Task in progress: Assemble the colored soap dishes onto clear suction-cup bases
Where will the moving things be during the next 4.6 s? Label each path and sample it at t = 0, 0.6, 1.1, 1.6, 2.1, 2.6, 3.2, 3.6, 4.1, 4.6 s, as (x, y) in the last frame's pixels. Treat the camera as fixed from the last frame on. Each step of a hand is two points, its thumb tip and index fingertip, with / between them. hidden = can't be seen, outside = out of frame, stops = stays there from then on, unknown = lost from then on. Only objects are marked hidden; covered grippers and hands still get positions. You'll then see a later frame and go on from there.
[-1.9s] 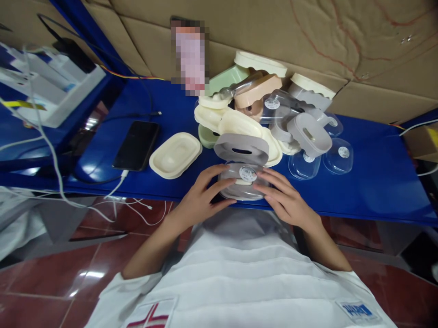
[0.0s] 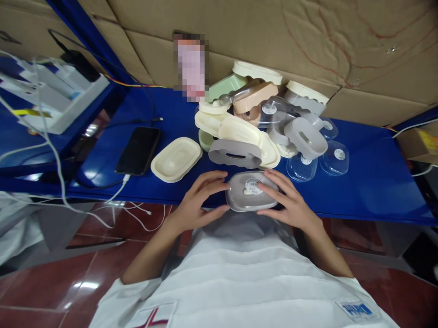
grey soap dish on cream base: (252, 192) (368, 162) (365, 162) (376, 167) stops
clear plastic lid: (252, 190) (369, 159) (366, 159) (378, 164) stops
grey slotted soap dish: (235, 154) (235, 154) (235, 154) (256, 177) (235, 192) (248, 176) (245, 173) (239, 167) (242, 170) (246, 177)
cream oval base: (270, 153) (270, 153) (270, 153) (270, 153) (272, 168) (265, 178) (254, 192) (241, 185) (242, 184) (245, 186)
cream oval base: (240, 131) (240, 131) (240, 131) (240, 131) (240, 131) (240, 131) (269, 153) (268, 146) stops
left hand: (228, 204)/(231, 187) (228, 187)/(221, 157) (229, 180)/(217, 147) (226, 181)/(243, 171) (218, 212)/(229, 202) (230, 194)/(241, 185) (223, 186)/(238, 179) (219, 183)/(232, 174) (225, 188)/(235, 182) (230, 194)/(239, 185)
right hand: (259, 210)/(259, 184) (356, 165)/(390, 159) (347, 166)/(382, 162) (298, 185)/(298, 163) (274, 187)/(269, 181) (264, 201)/(265, 192) (279, 179)/(273, 167) (263, 191)/(257, 186) (271, 183)/(265, 166) (260, 197)/(256, 182)

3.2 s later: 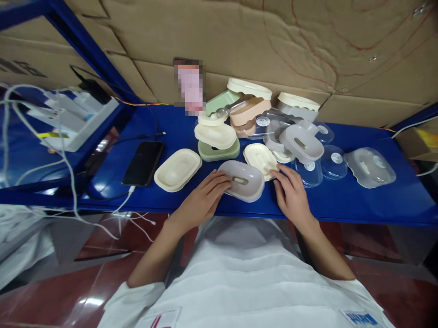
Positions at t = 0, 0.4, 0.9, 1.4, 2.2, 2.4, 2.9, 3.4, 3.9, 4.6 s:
grey slotted soap dish: (240, 180) (234, 174) (238, 178) (242, 184) (242, 184) (238, 181) (243, 189) (240, 189) (242, 191) (243, 192)
cream oval base: (250, 198) (238, 192) (239, 190) (242, 193) (242, 192) (239, 189) (243, 194) hidden hidden hidden
clear plastic lid: (308, 173) (308, 173) (308, 173) (308, 173) (308, 173) (307, 173) (279, 184) (239, 187) (240, 189) (241, 190)
cream oval base: (261, 160) (253, 153) stops
left hand: (222, 193)/(236, 186) (218, 190)/(230, 182) (224, 195)/(233, 189) (229, 201)/(237, 192) (231, 202)/(236, 195) (226, 197)/(232, 191) (231, 205)/(236, 186) (228, 202)/(236, 186) (231, 205)/(238, 184) (232, 206)/(239, 184)
right hand: (277, 184)/(270, 173) (261, 197)/(256, 192) (269, 189)/(262, 173) (258, 203)/(254, 188) (257, 202)/(250, 191) (291, 180)/(297, 168) (283, 203)/(281, 182) (257, 207)/(245, 191) (260, 210)/(253, 195) (262, 214)/(256, 199)

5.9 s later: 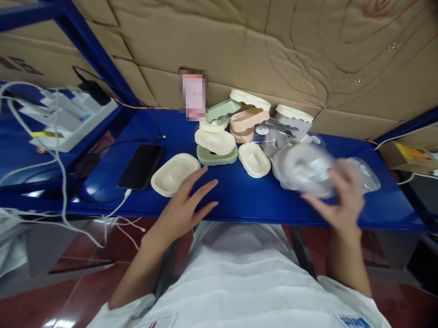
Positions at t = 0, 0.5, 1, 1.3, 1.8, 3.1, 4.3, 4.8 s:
grey slotted soap dish: (308, 169) (346, 142) (342, 143) stops
clear plastic lid: (310, 167) (347, 139) (343, 141) stops
cream oval base: (175, 174) (195, 187) (235, 190) (235, 190) (234, 196) hidden hidden hidden
grey slotted soap dish: (281, 166) (281, 166) (268, 173) (262, 176) (234, 186) (235, 192) hidden (372, 154)
clear plastic lid: (266, 134) (266, 134) (266, 134) (266, 134) (266, 134) (235, 189) hidden (371, 151)
left hand: (214, 204)/(220, 184) (201, 208)/(212, 203) (223, 208)/(239, 209) (227, 204)/(234, 186) (228, 204)/(236, 198) (230, 207)/(227, 178) (226, 207)/(226, 181) (230, 207)/(235, 193)
right hand: (286, 204)/(300, 180) (337, 149)/(360, 140) unknown

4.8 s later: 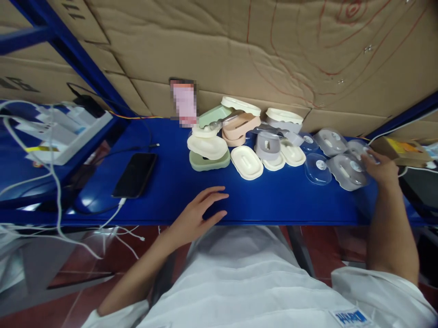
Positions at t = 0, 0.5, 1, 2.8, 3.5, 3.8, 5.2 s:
cream oval base: (247, 162) (248, 170) (247, 186) (251, 192) (254, 193) (257, 195) hidden
grey slotted soap dish: (268, 146) (268, 146) (251, 170) (248, 182) (252, 184) (255, 184) hidden
clear plastic lid: (318, 169) (318, 169) (318, 169) (312, 170) (309, 167) (259, 179) hidden
cream oval base: (273, 163) (273, 163) (273, 163) (273, 163) (273, 163) (273, 163) (255, 156)
left hand: (222, 211)/(227, 197) (248, 186)/(255, 186) (239, 187)/(255, 172) (238, 193)/(242, 190) (240, 199)/(255, 172) (243, 201)/(254, 160) (246, 184)/(255, 169)
right hand: (360, 145)/(367, 149) (264, 167)/(264, 149) (260, 187)/(254, 181) (296, 152)/(306, 155) (309, 179)/(311, 163) (278, 197)/(269, 179) unknown

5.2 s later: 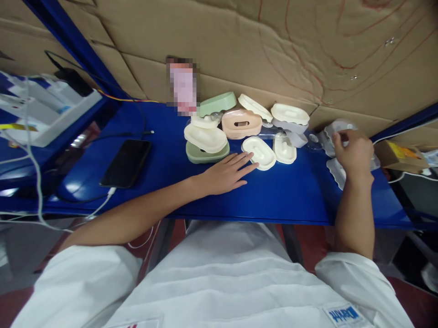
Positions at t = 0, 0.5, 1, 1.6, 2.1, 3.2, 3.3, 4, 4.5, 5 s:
cream oval base: (259, 152) (251, 173) (253, 171) (253, 180) (252, 177) hidden hidden hidden hidden hidden
peach slotted soap dish: (242, 124) (242, 124) (252, 136) (253, 166) (252, 168) (249, 162) (249, 162) (252, 167) (256, 172) (257, 171)
clear plastic lid: (269, 133) (269, 133) (269, 133) (269, 133) (265, 135) (251, 157) (250, 157) (252, 164) (256, 170) (259, 167)
grey slotted soap dish: (289, 126) (289, 126) (289, 126) (289, 126) (289, 126) (289, 126) (289, 126) (291, 127) (283, 119) (285, 123)
grey slotted soap dish: (296, 138) (296, 138) (296, 138) (296, 138) (296, 138) (296, 138) (296, 138) (294, 140) (283, 138) (259, 146)
cream oval base: (290, 114) (290, 114) (290, 114) (290, 114) (290, 114) (290, 114) (290, 114) (290, 114) (290, 114) (306, 128)
left hand: (245, 180)/(256, 165) (246, 186)/(254, 187) (240, 180)/(242, 179) (241, 179)/(246, 172) (242, 179)/(240, 175) (242, 172)/(246, 160) (242, 172)/(247, 159) (242, 177)/(246, 164) (245, 186)/(251, 167) (248, 185)/(253, 165)

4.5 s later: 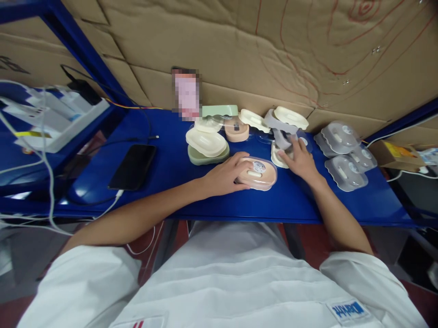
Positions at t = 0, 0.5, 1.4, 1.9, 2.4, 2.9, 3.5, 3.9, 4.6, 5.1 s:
peach slotted soap dish: (257, 173) (258, 171) (265, 178) (281, 145) (302, 139) (314, 136) (307, 137) stops
clear plastic lid: (257, 169) (261, 167) (266, 173) (284, 141) (304, 136) (315, 134) (309, 135) stops
grey slotted soap dish: (281, 122) (283, 126) (277, 139) (277, 140) (278, 140) (278, 140) (278, 140) (278, 141) (265, 139) (248, 152)
grey slotted soap dish: (282, 139) (259, 148) (259, 148) (259, 148) (259, 148) (259, 148) (259, 148) (259, 148) (259, 177) (260, 188)
cream oval base: (292, 118) (303, 129) (281, 129) (283, 130) (286, 133) (290, 136) stops
left hand: (247, 187)/(252, 169) (249, 186)/(254, 166) (254, 193)/(261, 174) (253, 177)/(257, 151) (250, 181)/(261, 169) (250, 181)/(261, 172) (248, 181)/(258, 172) (247, 180)/(261, 167) (248, 187)/(244, 183) (247, 176)/(254, 166)
right hand: (280, 151)/(291, 135) (303, 136)/(313, 125) (294, 146)/(295, 123) (279, 168)/(285, 138) unknown

